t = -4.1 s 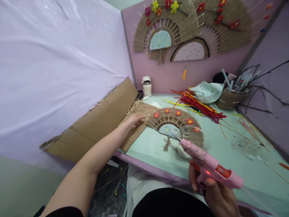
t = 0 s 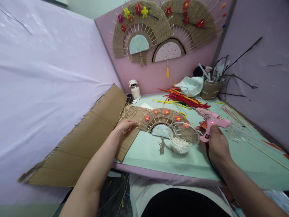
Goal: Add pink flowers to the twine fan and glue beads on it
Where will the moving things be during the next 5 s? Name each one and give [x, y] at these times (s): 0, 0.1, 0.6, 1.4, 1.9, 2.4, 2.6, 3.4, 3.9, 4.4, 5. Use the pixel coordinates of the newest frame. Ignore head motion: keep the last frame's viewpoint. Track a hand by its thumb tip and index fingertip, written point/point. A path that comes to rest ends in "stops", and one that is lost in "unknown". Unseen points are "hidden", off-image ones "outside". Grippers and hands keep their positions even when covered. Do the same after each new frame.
pink hot glue gun: [212, 120] [212, 120] [212, 120] [209, 106] [205, 107] stops
twine fan with pink flowers: [163, 121] [163, 121] [163, 121] [166, 115] [166, 119] stops
left hand: [139, 122]/[137, 123] [139, 121]/[137, 123] [142, 120]/[141, 117] [145, 116]/[142, 116] [144, 121]/[143, 120] [135, 118]/[136, 118] [133, 126]/[134, 122] [137, 130]/[137, 125] [138, 130]/[137, 125] [137, 130]/[136, 123] [145, 110]/[145, 109]
right hand: [213, 122]/[202, 123] [213, 122]/[202, 123] [213, 122]/[201, 123] [211, 107]/[199, 110] [208, 108]/[197, 112] [205, 109]/[196, 113] stops

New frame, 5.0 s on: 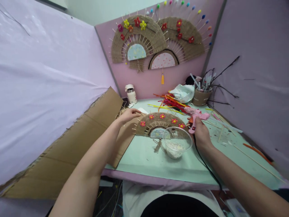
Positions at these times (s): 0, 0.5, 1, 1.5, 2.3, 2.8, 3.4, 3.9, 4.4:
pink hot glue gun: [196, 115] [196, 115] [194, 115] [194, 115] [194, 115] [192, 115] [186, 111] stops
left hand: [141, 115]/[141, 113] [151, 123]/[155, 122] [152, 123]/[154, 121] [152, 120]/[155, 112] [140, 117]/[143, 115] [143, 121]/[141, 123] [139, 121]/[139, 122] [139, 122]/[138, 122] [136, 121]/[136, 120]
right hand: [197, 115]/[188, 119] [198, 115]/[188, 119] [194, 115]/[187, 122] [194, 115]/[187, 121] [195, 115]/[186, 121] [192, 114]/[184, 119] [185, 109]/[179, 116] stops

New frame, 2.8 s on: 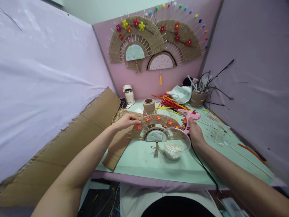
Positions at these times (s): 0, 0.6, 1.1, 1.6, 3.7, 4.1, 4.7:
pink hot glue gun: [190, 116] [184, 112] [185, 113] [185, 113] hidden hidden [167, 162]
left hand: [141, 122]/[140, 124] [138, 121]/[137, 123] [138, 122]/[137, 123] [134, 121]/[135, 121] [138, 158]/[139, 155] [142, 165]/[140, 154] [134, 160]/[134, 159]
right hand: [190, 115]/[182, 120] [183, 110]/[177, 117] stops

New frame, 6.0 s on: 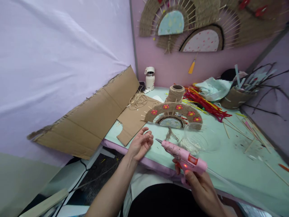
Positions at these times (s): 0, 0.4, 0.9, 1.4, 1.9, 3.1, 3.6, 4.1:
pink hot glue gun: [185, 159] [182, 158] [182, 157] [180, 158] [179, 158] [179, 159] [178, 161] [175, 162]
right hand: [185, 167]/[174, 167] [180, 165]/[171, 163] [181, 166]/[171, 163] [179, 166]/[170, 166] [180, 166]/[169, 165] [178, 168]/[169, 164] [177, 170]/[171, 162] [174, 171]/[171, 170]

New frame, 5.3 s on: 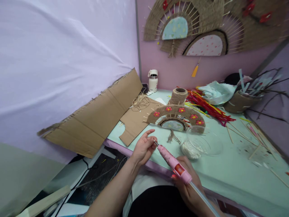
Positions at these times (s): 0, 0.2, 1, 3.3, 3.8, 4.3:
pink hot glue gun: [174, 164] [174, 164] [174, 164] hidden hidden [238, 119]
left hand: [154, 138]/[154, 130] [154, 138]/[154, 130] [155, 138]/[154, 131] [142, 118]/[140, 113] stops

